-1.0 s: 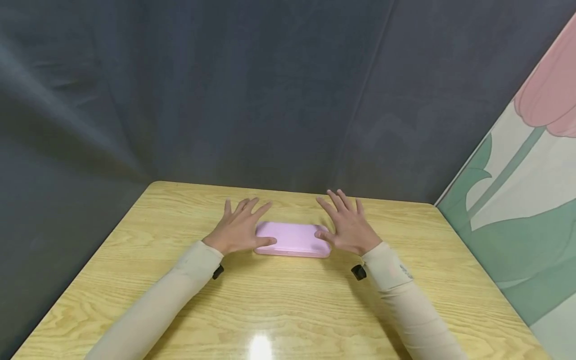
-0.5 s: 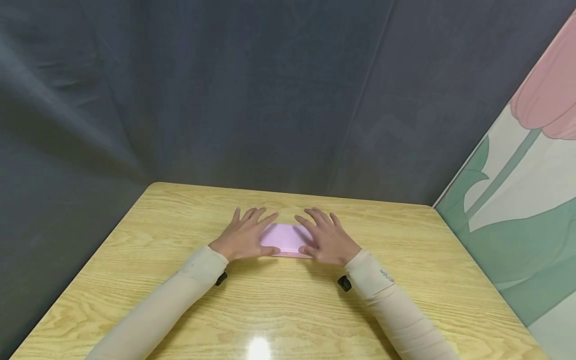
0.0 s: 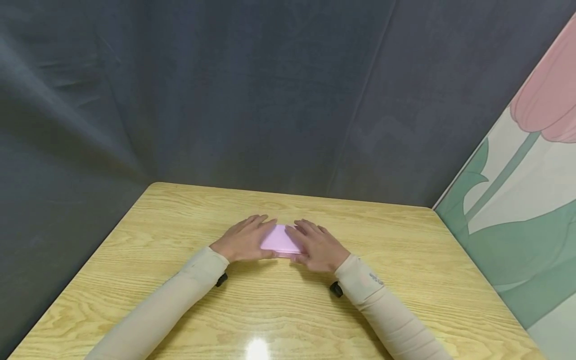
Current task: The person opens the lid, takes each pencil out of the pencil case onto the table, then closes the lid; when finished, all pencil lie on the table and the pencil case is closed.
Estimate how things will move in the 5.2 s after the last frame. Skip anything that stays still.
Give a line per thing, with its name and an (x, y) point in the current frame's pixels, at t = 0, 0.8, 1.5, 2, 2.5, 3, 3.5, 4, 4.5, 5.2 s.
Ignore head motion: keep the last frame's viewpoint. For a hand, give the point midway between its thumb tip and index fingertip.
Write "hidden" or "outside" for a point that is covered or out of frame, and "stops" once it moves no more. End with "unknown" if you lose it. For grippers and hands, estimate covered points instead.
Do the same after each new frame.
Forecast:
pink pencil case with hinged lid: (286, 241) (287, 241) (287, 242) (288, 241) (291, 243) (293, 240) (295, 231) stops
left hand: (284, 236) (277, 238) (275, 240) stops
right hand: (296, 243) (299, 243) (302, 251) (302, 247) (322, 243) (331, 227) (335, 220) (334, 223) (335, 223) (323, 223)

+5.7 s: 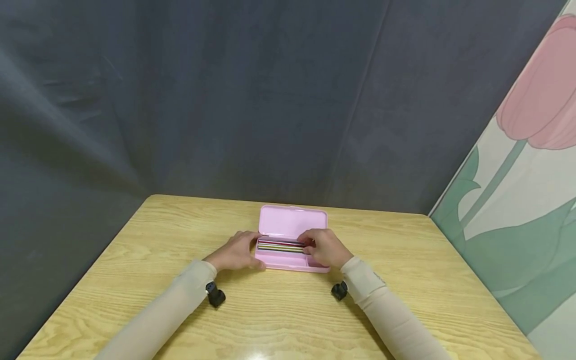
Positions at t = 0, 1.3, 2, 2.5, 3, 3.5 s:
red pencil: hidden (279, 244) (297, 230) (334, 221) (359, 231) (350, 252)
right hand: (307, 247) (306, 249) (310, 237) (341, 225) (365, 235) (355, 253)

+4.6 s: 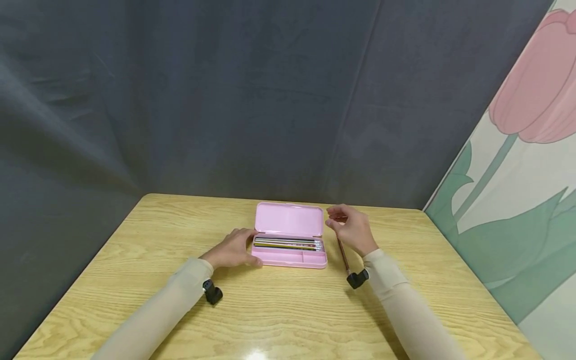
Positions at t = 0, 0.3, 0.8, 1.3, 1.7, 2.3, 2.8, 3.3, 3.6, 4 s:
red pencil: hidden hidden hidden hidden hidden hidden (273, 242) (287, 236) (305, 219) (342, 216)
right hand: (334, 217) (312, 219) (296, 234) (297, 241) (296, 244) (296, 246) (297, 245) (296, 238) (310, 220) (346, 209)

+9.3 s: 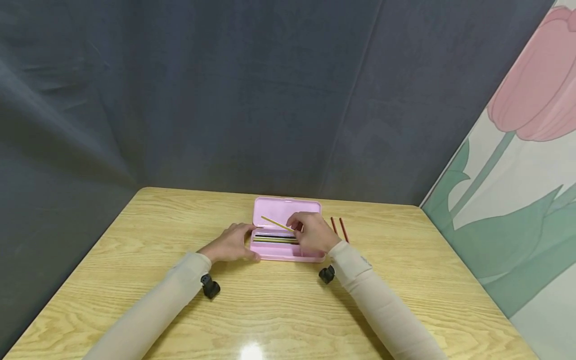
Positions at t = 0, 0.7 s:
yellow pencil: (291, 230) (329, 212)
right hand: (299, 229) (336, 211)

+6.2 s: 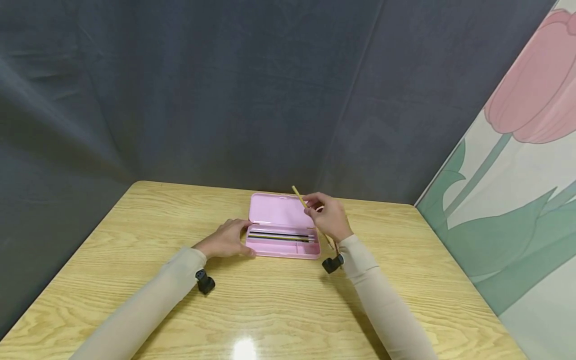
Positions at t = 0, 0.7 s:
yellow pencil: (312, 217) (373, 225)
right hand: (312, 206) (376, 211)

